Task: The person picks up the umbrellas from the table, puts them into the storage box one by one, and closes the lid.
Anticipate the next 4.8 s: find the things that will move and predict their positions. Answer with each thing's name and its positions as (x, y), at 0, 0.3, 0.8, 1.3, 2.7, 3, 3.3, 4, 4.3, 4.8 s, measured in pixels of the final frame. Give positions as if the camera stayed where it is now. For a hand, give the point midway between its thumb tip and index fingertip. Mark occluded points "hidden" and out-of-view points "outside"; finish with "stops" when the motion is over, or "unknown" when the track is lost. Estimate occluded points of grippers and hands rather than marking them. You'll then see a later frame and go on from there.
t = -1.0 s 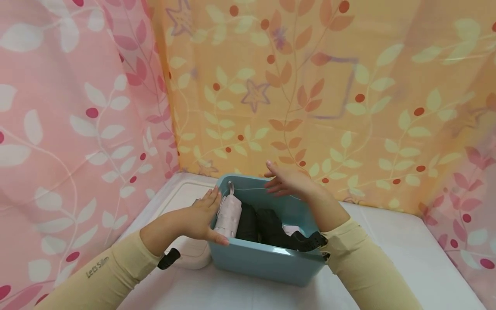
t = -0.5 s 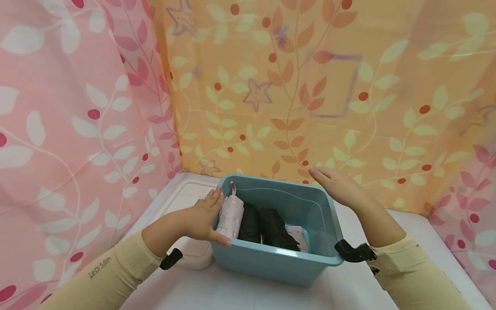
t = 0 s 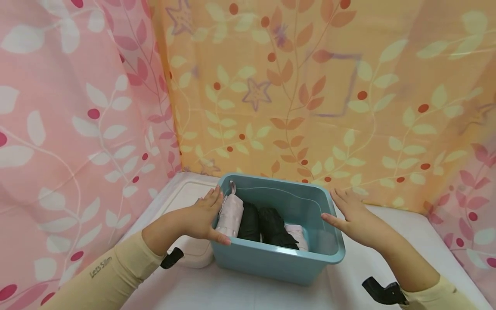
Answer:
white box lid with gray handle: (191, 205) (191, 205) (191, 205) (191, 205) (191, 205) (191, 205) (191, 205) (191, 205) (196, 228) (196, 229)
left hand: (225, 217) (225, 217) (225, 217) (225, 219) (154, 217) (148, 222) (147, 225) (144, 224) (140, 225) (139, 225)
right hand: (327, 203) (329, 217) (328, 229) stops

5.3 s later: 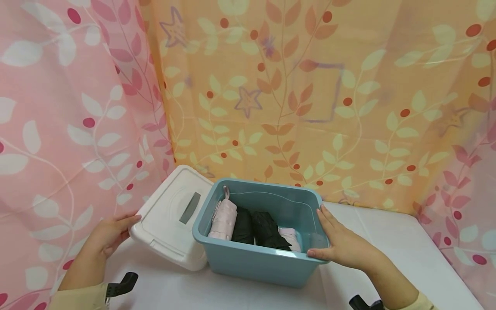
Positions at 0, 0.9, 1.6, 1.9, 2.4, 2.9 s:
white box lid with gray handle: (184, 213) (185, 210) (189, 208) (188, 190) (180, 160) hidden
left hand: (141, 216) (151, 213) (150, 206) (142, 198) (121, 174) unknown

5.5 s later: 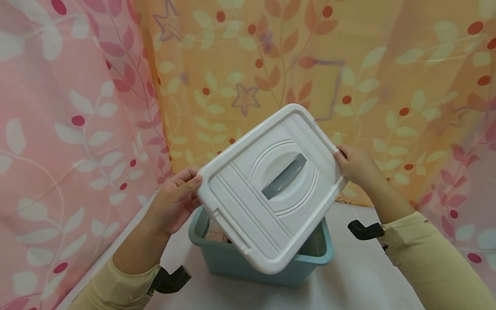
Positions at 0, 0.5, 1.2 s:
left hand: (203, 178) (213, 186) unknown
right hand: (334, 153) (346, 156) unknown

